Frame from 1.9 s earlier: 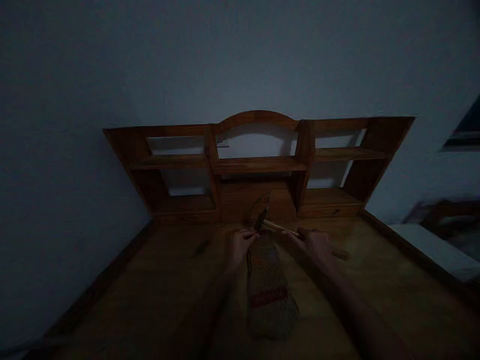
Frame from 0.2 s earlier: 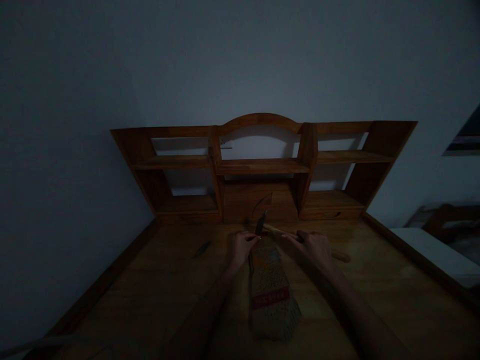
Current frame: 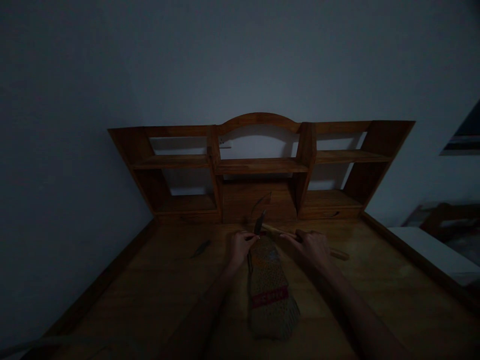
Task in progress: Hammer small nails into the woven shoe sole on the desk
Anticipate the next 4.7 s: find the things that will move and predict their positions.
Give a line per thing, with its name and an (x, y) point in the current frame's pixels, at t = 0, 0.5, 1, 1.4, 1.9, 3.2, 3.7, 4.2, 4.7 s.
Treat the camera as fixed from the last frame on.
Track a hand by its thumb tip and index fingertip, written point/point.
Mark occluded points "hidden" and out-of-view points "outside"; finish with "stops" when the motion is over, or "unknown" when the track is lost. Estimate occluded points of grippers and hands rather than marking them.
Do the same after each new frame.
wooden-handled hammer: (288, 235) (292, 231) (287, 234) (286, 234) (286, 235) (287, 233) (289, 231) (296, 227) (296, 226)
right hand: (287, 238)/(298, 241) (293, 233)/(302, 238) (286, 238)/(297, 241) (285, 238)/(296, 242) (285, 238)/(296, 242) (287, 236)/(297, 239) (290, 234)/(299, 237) (296, 230)/(307, 235) (297, 230)/(308, 236)

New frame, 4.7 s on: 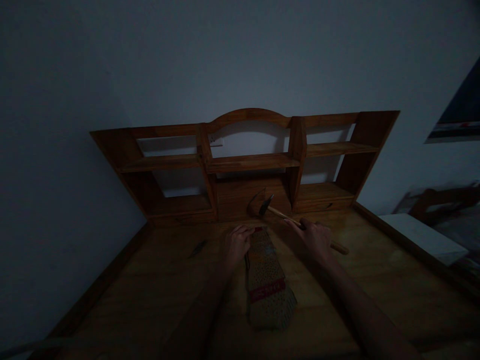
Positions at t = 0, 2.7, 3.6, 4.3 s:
wooden-handled hammer: (290, 220) (284, 230) (288, 223) (288, 223)
right hand: (290, 223)/(302, 229) (283, 231)/(295, 237) (288, 225)/(299, 232) (288, 225)/(298, 232)

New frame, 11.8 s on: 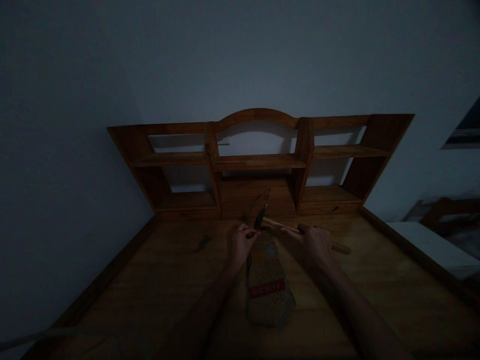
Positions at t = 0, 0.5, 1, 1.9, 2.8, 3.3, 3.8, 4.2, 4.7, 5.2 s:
right hand: (294, 231)/(301, 234) (290, 231)/(299, 235) (290, 231)/(299, 235) (288, 229)/(298, 236) (288, 229)/(299, 236) (286, 230)/(296, 237) (284, 233)/(295, 238) (283, 233)/(295, 238) (291, 228)/(299, 234) (292, 227)/(300, 235)

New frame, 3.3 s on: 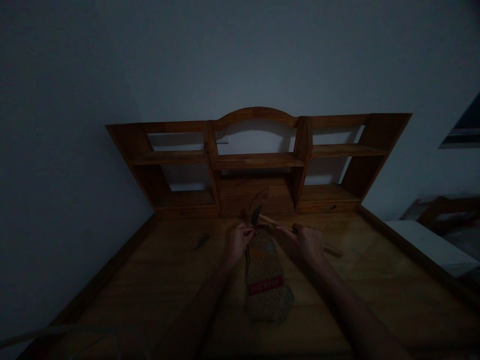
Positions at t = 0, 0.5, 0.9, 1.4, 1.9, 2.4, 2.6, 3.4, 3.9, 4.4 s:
wooden-handled hammer: (283, 227) (282, 227) (282, 228) (288, 225) (289, 224) (287, 230) (286, 227) (290, 223) (293, 221) (294, 221)
right hand: (284, 228)/(294, 235) (282, 231)/(294, 236) (281, 231)/(293, 236) (289, 226)/(298, 233) (290, 225)/(298, 233) (284, 232)/(296, 235) (285, 229)/(297, 233) (293, 225)/(301, 229) (292, 224)/(305, 230) (293, 224)/(305, 230)

